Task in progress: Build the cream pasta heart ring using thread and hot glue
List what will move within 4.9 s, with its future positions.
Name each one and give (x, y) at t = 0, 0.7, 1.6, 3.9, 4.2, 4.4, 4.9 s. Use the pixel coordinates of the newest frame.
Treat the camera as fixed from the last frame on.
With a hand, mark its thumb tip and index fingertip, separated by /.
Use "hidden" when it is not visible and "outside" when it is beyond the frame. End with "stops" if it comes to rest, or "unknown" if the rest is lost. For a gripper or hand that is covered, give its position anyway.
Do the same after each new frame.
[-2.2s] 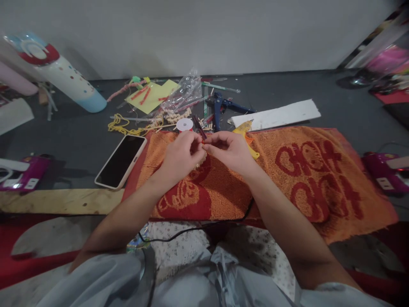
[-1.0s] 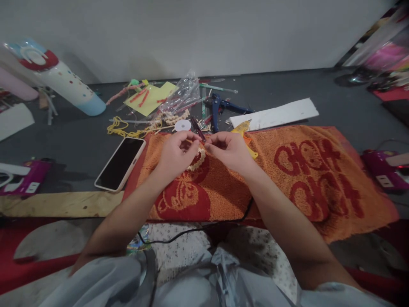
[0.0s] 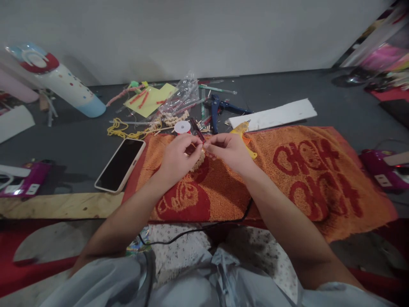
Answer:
white spool of red ribbon: (182, 128) (182, 128) (182, 128) hidden outside outside hidden

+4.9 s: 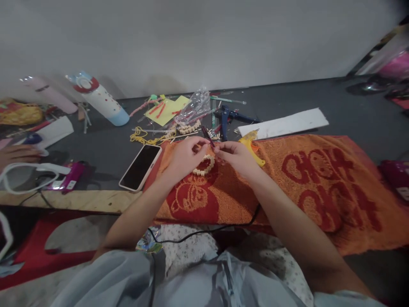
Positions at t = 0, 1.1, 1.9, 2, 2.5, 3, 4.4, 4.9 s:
short piece of thin red ribbon: (213, 147) (212, 156) (208, 156) (208, 156) (210, 155) (209, 157) (205, 149) (203, 146)
left hand: (206, 147)/(210, 145) (206, 153)/(207, 156) (203, 152)/(204, 152) (203, 153)/(205, 153) (203, 153)/(208, 144) (204, 156)/(204, 159) (198, 153)/(197, 156) (195, 147)/(196, 148)
right hand: (212, 152)/(216, 155) (211, 161)/(214, 164) (204, 158)/(211, 162) (205, 159)/(212, 162) (208, 157)/(212, 159) (207, 161)/(213, 163) (213, 145)/(215, 149) (207, 146)/(213, 151)

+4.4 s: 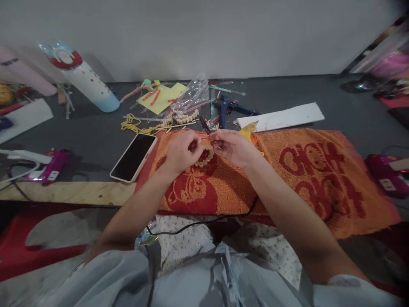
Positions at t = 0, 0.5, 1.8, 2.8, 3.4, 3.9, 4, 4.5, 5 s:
cream pasta heart ring: (202, 157) (202, 157) (202, 157) (202, 157) (201, 156) (208, 159) (209, 161) (221, 172) (221, 172)
short piece of thin red ribbon: (205, 138) (203, 135) (195, 124) (191, 133) (201, 140) (209, 145) (211, 146) (220, 154) (217, 154)
left hand: (197, 143)/(195, 145) (194, 136)/(195, 137) (195, 125)/(194, 134) (184, 127)/(189, 131) (196, 152)/(193, 150) (202, 156)/(200, 153) (204, 157)/(201, 154) (217, 169)/(215, 167) (210, 160)/(213, 161)
right hand: (214, 133)/(215, 138) (209, 134)/(214, 139) (193, 127)/(200, 127) (199, 141)/(195, 142) (200, 147)/(205, 143) (206, 151)/(214, 146) (209, 153)/(216, 150) (222, 157)/(225, 159) (217, 152)/(216, 155)

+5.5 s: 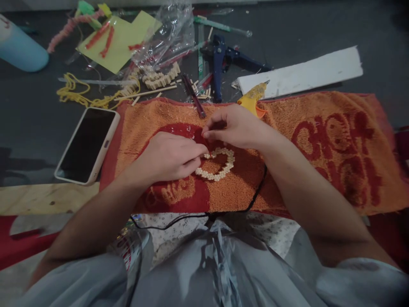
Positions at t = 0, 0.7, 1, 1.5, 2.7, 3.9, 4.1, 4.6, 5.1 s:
yellow hot glue gun: (251, 101) (251, 101) (251, 101) (246, 110) (313, 78) (289, 91) (259, 99) (243, 104) (261, 92)
short piece of thin red ribbon: (204, 139) (208, 139) (203, 129) (212, 113) (218, 141) (209, 140) (217, 137) (223, 139) (218, 125)
left hand: (198, 154)/(202, 153) (200, 150)/(207, 145) (196, 137)/(205, 130) (205, 116)/(211, 117) (204, 144)/(217, 147) (209, 138)/(208, 143) (216, 138)/(218, 139) (217, 138)/(219, 139) (214, 126)/(218, 125)
right hand: (203, 135)/(203, 138) (207, 132)/(204, 129) (259, 110)/(257, 113) (244, 124)/(258, 111) (318, 85)/(272, 91) (270, 112)/(260, 109) (235, 134)/(241, 117) (225, 145)/(224, 120) (225, 131)/(233, 101)

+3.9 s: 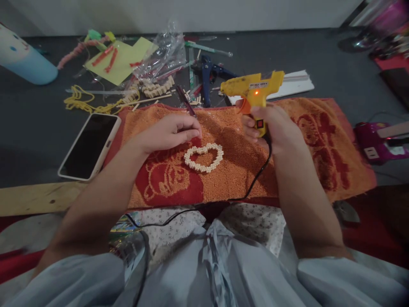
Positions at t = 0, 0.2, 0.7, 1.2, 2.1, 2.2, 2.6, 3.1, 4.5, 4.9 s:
yellow hot glue gun: (253, 92) (233, 99) (222, 103) (236, 95) (231, 97) (231, 97) (234, 94) (240, 108) (243, 124) (246, 136)
short piece of thin red ribbon: (199, 136) (206, 132) (210, 133) (206, 123) (209, 127) (209, 127) (199, 131) (199, 142) stops
left hand: (200, 133)/(199, 139) (204, 133)/(207, 134) (206, 133)/(207, 134) (203, 124)/(207, 124) (206, 128)/(207, 129) (206, 127)/(205, 129) (200, 130)/(196, 132) (200, 142)/(196, 143) stops
right hand: (244, 109)/(238, 108) (219, 128)/(224, 115) (211, 135)/(212, 119) (212, 127)/(218, 104) (206, 128)/(215, 108) (207, 128)/(215, 108) (217, 113)/(219, 107) (244, 119)/(239, 130) (252, 135)/(245, 145) (259, 148)/(257, 157)

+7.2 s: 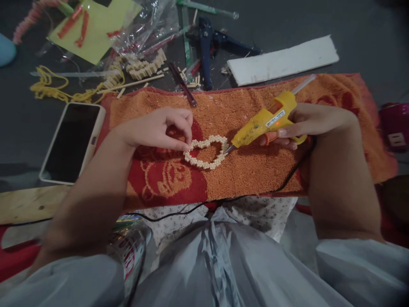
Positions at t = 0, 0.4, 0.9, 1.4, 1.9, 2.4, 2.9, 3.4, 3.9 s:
yellow hot glue gun: (267, 122) (262, 119) (253, 113) (248, 116) stops
short piece of thin red ribbon: (191, 145) (200, 139) stops
left hand: (195, 149)/(187, 148) (199, 138)/(194, 138) (202, 134)/(197, 137) (203, 135)/(200, 139) (204, 136)/(201, 139) stops
right hand: (276, 136)/(263, 145) (269, 134)/(265, 143) (259, 126)/(251, 139) (253, 130)/(247, 141) (250, 132)/(249, 143) (250, 132)/(250, 143) (252, 134)/(254, 146) (251, 134)/(252, 143) (254, 131)/(254, 142)

